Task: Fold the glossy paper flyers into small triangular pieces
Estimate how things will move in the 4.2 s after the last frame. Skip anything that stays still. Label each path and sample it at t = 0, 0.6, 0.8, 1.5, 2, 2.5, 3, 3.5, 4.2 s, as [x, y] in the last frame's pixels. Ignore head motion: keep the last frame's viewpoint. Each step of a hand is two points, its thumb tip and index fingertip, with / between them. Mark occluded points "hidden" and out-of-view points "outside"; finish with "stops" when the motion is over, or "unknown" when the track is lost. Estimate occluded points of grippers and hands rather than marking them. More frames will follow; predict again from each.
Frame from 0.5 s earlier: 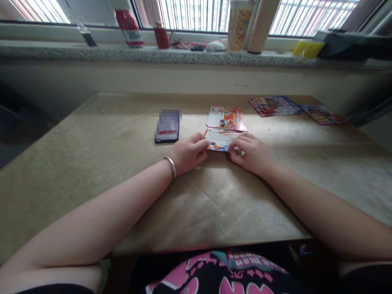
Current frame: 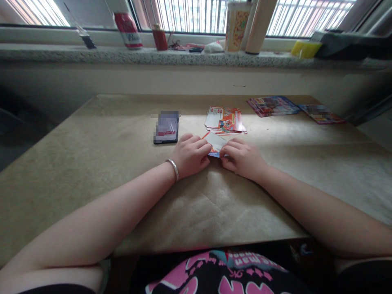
glossy colorful paper flyer: [217, 145] [219, 143] [221, 142] [215, 157] [217, 159] [220, 157] [219, 160] [217, 154] [212, 147]
left hand: [206, 155]/[205, 155] [198, 151]/[198, 151] [195, 148]/[194, 149] [204, 158]/[211, 154] [205, 166]/[211, 157] [207, 169]/[216, 159] [211, 178]/[219, 162] [206, 161]/[215, 154] [208, 169]/[218, 159]
right hand: [224, 157]/[222, 159] [233, 152]/[231, 154] [238, 150]/[236, 151] [231, 159]/[228, 162] [232, 154]/[230, 155] [232, 151]/[228, 145] [230, 153]/[221, 152] [232, 156]/[226, 155] [229, 161]/[222, 158]

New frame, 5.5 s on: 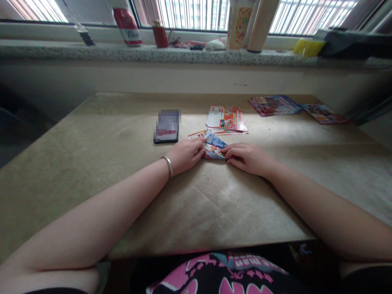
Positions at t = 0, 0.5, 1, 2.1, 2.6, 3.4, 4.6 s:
left hand: [204, 151]/[204, 151] [209, 155]/[205, 158] [205, 151]/[202, 154] [205, 151]/[201, 152] [212, 160]/[216, 155] [209, 156]/[211, 152] [214, 164]/[217, 151]
right hand: [230, 162]/[226, 162] [234, 163]/[233, 167] [231, 161]/[221, 157] [229, 156]/[220, 152] [229, 154]/[220, 151] [229, 153]/[223, 153] [231, 153]/[225, 153]

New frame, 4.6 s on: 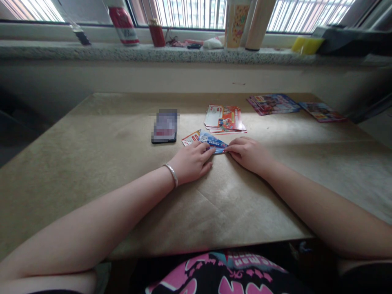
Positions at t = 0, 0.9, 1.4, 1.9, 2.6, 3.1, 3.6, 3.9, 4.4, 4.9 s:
right hand: [229, 152]/[224, 153] [231, 152]/[226, 153] [236, 150]/[231, 150] [237, 151]/[231, 152] [236, 148]/[236, 152] [242, 147]/[242, 150] [235, 151]/[231, 152] [236, 151]/[231, 152] [237, 150]/[231, 151] [233, 152]/[228, 152]

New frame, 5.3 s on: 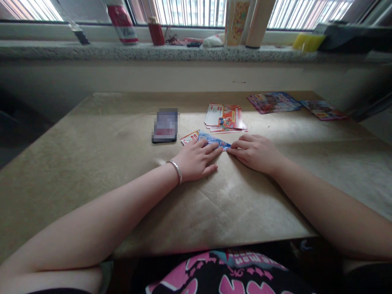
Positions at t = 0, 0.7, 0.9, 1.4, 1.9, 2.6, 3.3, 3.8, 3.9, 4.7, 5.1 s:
left hand: [218, 168]/[223, 149] [218, 168]/[222, 149] [218, 168]/[222, 149] [218, 168]/[223, 149] [217, 167]/[222, 150] [216, 168]/[218, 152] [218, 167]/[220, 152] [212, 164]/[212, 156] [209, 161]/[208, 157] [196, 154]/[187, 159] [209, 153]/[205, 153]
right hand: [233, 155]/[228, 152] [238, 151]/[233, 151] [240, 151]/[235, 152] [247, 146]/[242, 149] [234, 153]/[225, 154] [229, 154]/[224, 153] [229, 155]/[222, 153] [229, 155]/[223, 153] [230, 155]/[223, 154] [229, 155]/[223, 154] [226, 154]/[223, 153]

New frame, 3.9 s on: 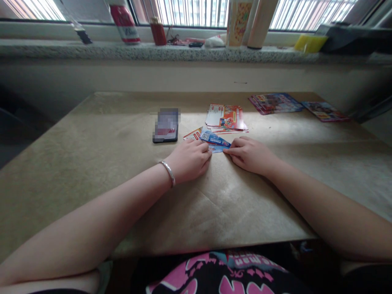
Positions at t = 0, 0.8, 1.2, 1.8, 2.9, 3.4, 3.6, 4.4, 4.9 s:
glossy colorful paper flyer: [211, 141] [207, 142] [212, 142] [214, 143] [218, 151] [215, 147] [213, 144] [216, 145] [217, 142]
left hand: [210, 162]/[209, 157] [198, 155]/[188, 159] [210, 153]/[206, 153] [208, 148]/[207, 150] [215, 152]/[210, 153] [209, 146]/[205, 148] [205, 142]/[202, 144] [208, 144]/[206, 144] [210, 146]/[209, 145]
right hand: [231, 155]/[224, 154] [230, 156]/[224, 154] [227, 155]/[224, 154] [224, 153]/[220, 153] [229, 155]/[228, 155] [234, 153]/[234, 154] [240, 150]/[239, 152] [234, 150]/[232, 150] [228, 151]/[227, 152]

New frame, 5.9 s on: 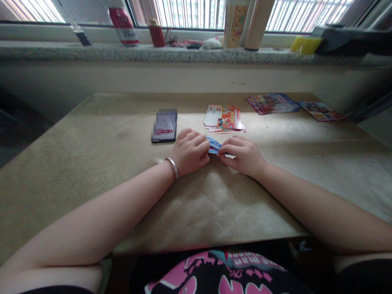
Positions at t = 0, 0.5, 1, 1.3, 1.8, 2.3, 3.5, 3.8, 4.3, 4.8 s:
left hand: [206, 150]/[204, 153] [201, 149]/[200, 151] [197, 147]/[195, 149] [192, 143]/[191, 145] [204, 153]/[207, 149] [200, 157]/[207, 149] [209, 160]/[218, 156] [211, 162]/[216, 147] stops
right hand: [220, 155]/[220, 157] [225, 154]/[225, 157] [229, 153]/[229, 156] [233, 152]/[233, 154] [230, 157]/[229, 157] [232, 152]/[231, 151] [230, 148]/[226, 137] [228, 148]/[224, 140] [222, 150]/[222, 150] [231, 147]/[231, 146]

